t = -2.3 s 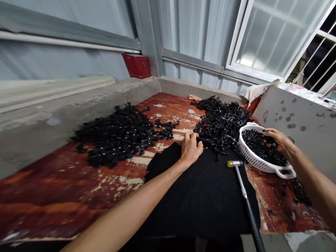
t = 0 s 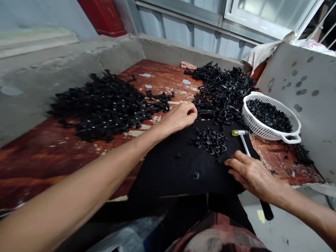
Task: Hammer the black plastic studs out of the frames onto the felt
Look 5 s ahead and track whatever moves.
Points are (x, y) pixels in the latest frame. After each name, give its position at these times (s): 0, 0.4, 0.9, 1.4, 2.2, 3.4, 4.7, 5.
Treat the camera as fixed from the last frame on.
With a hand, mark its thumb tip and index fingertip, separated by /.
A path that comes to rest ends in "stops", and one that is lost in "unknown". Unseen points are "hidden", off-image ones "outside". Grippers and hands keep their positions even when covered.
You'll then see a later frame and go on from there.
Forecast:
handful of round black plastic studs: (209, 141) (209, 141) (208, 138) (206, 136) (198, 142) (201, 148) (206, 149) (208, 147)
left hand: (194, 117)/(195, 120) (176, 160)/(180, 163) (177, 162)/(184, 156) (179, 154)/(182, 155) (185, 142)/(188, 147) (188, 128)/(192, 128) (201, 131)/(201, 133) (201, 117)/(204, 119)
right hand: (232, 168)/(226, 166) (216, 167)/(211, 170) (206, 156)/(198, 153) (205, 155)/(194, 153) (205, 139)/(201, 141) (199, 131)/(198, 125) (212, 133)/(211, 127) (216, 124)/(215, 118)

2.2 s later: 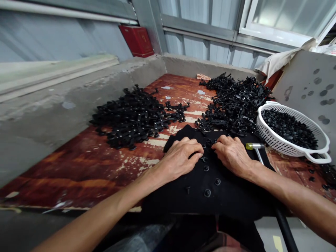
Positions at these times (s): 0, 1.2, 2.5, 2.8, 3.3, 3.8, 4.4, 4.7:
handful of round black plastic studs: (211, 153) (214, 160) (218, 161) (221, 159) (221, 159) (212, 157) (216, 159) (219, 160)
left hand: (199, 153)/(200, 158) (201, 138)/(205, 139) (215, 142)/(214, 144) (215, 127)/(217, 128) (207, 121)/(209, 123) (194, 138)/(196, 141) (197, 141)/(196, 142) (198, 141)/(196, 147)
right hand: (218, 150)/(213, 152) (212, 141)/(212, 135) (225, 144)/(224, 138) (229, 135)/(228, 128) (219, 142)/(218, 135) (210, 144)/(209, 143) (221, 148)/(221, 143) (212, 132)/(212, 126)

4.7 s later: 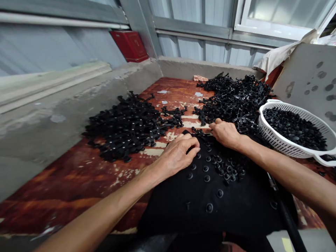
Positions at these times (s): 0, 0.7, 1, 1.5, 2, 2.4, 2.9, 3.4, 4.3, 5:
small hammer with yellow tip and black handle: (273, 185) (273, 185) (273, 185) (278, 193) (278, 175) (278, 164) stops
handful of round black plastic studs: (222, 167) (219, 169) (223, 167) (232, 165) (233, 166) (229, 161) (221, 166) (221, 166) (222, 168) (225, 165)
left hand: (198, 148)/(196, 153) (192, 152)/(193, 152) (207, 159)/(211, 160) (218, 160)/(217, 166) (213, 182)/(214, 186) (211, 156)/(214, 157) (215, 148)/(213, 152) (214, 150)/(211, 154) (215, 155)/(215, 157) (220, 160)/(221, 162)
right hand: (212, 136)/(212, 129) (205, 141)/(199, 138) (232, 158)/(227, 158) (266, 174)/(257, 156) unknown

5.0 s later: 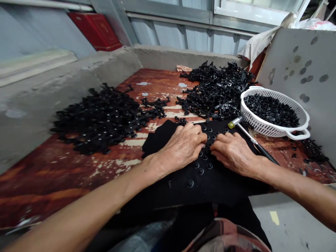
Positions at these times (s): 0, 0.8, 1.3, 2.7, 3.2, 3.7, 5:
handful of round black plastic studs: (207, 149) (211, 149) (215, 145) (220, 146) (221, 146) (230, 155) (236, 159)
left hand: (201, 144)/(202, 147) (205, 146)/(203, 151) (206, 159)/(206, 165) (210, 168)/(214, 172) (215, 166)/(218, 170) (226, 147)/(225, 151) (233, 153)/(232, 156)
right hand: (215, 150)/(215, 152) (219, 149)/(217, 150) (223, 153)/(221, 157) (234, 176)/(226, 173) (235, 178)/(221, 171) (242, 149)/(235, 149) (248, 159)/(240, 159)

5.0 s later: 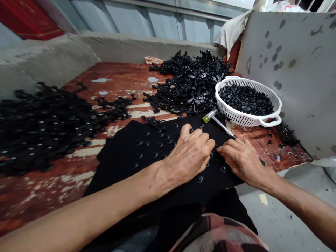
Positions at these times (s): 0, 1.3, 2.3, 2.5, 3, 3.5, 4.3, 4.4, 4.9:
handful of round black plastic studs: (212, 155) (203, 149) (196, 153) (196, 154) (191, 155) (190, 155) (191, 151) stops
left hand: (208, 148)/(207, 152) (194, 151)/(196, 156) (195, 132)/(194, 137) (198, 131)/(195, 135) (187, 127)/(189, 131) (189, 123)/(191, 128) (197, 119)/(196, 124) (199, 121)/(199, 124) (201, 121)/(200, 123)
right hand: (224, 152)/(217, 153) (219, 143)/(211, 142) (209, 137)/(211, 139) (210, 135)/(210, 130) (205, 129)/(199, 131) (219, 124)/(214, 121) (221, 129)/(215, 122) (222, 130)/(216, 123) (227, 127)/(220, 122)

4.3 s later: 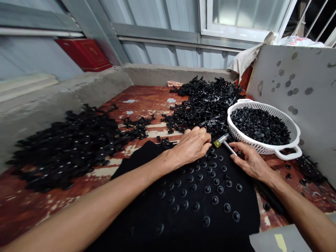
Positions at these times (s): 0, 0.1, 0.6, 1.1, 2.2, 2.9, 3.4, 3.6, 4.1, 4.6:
small hammer with yellow tip and black handle: (243, 163) (243, 163) (247, 162) (247, 161) (250, 156) (250, 158) (249, 161) (248, 162) (250, 161) (250, 157)
handful of round black plastic studs: (200, 179) (200, 179) (200, 178) (201, 179) (189, 184) (195, 181) (199, 180) (200, 179) (205, 181) (192, 181)
left hand: (208, 144)/(207, 148) (210, 145)/(210, 148) (213, 145)/(212, 147) (210, 150)/(208, 156) (137, 203)/(140, 203) unknown
right hand: (233, 155)/(227, 147) (234, 156)/(228, 147) (239, 154)/(232, 148) (239, 154)/(232, 147) (238, 156)/(235, 148) (237, 156)/(234, 150) (237, 157)/(232, 149) (238, 157)/(231, 149) (238, 157)/(232, 150) (238, 157)/(234, 150)

